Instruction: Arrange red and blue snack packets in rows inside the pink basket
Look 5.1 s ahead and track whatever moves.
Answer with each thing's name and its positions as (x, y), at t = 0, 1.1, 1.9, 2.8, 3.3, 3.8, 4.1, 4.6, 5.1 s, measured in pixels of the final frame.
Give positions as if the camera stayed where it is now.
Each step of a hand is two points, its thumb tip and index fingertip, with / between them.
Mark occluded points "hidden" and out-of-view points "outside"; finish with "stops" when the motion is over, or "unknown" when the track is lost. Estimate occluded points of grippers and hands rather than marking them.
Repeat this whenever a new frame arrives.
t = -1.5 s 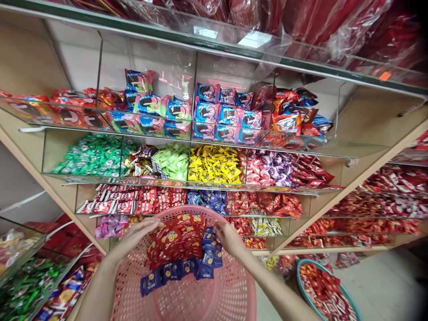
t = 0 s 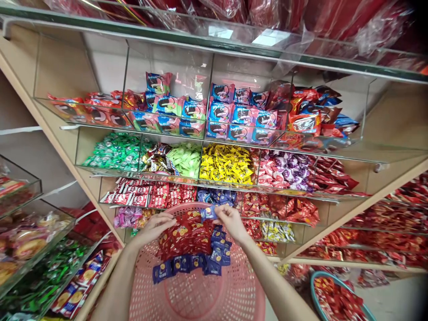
pink plastic basket: (197, 272) (194, 271) (192, 272) (190, 272) (194, 277) (194, 275) (194, 276) (197, 261) (196, 271)
small blue snack packet: (209, 212) (181, 231) (176, 237) (222, 227) (220, 234) (219, 232) stops
left hand: (175, 222)/(177, 224) (172, 227)/(170, 231) (171, 230)/(170, 233) (172, 217)/(175, 221) (172, 217)/(176, 220) (173, 218)/(176, 219) (173, 219)/(175, 222) stops
right hand: (216, 209)/(215, 212) (181, 239)/(180, 241) (178, 246)/(178, 249) (216, 224)/(217, 224) (234, 241)/(225, 235) (232, 237)/(226, 232) (236, 239)/(230, 233) (226, 210)/(228, 206) (231, 206)/(232, 206)

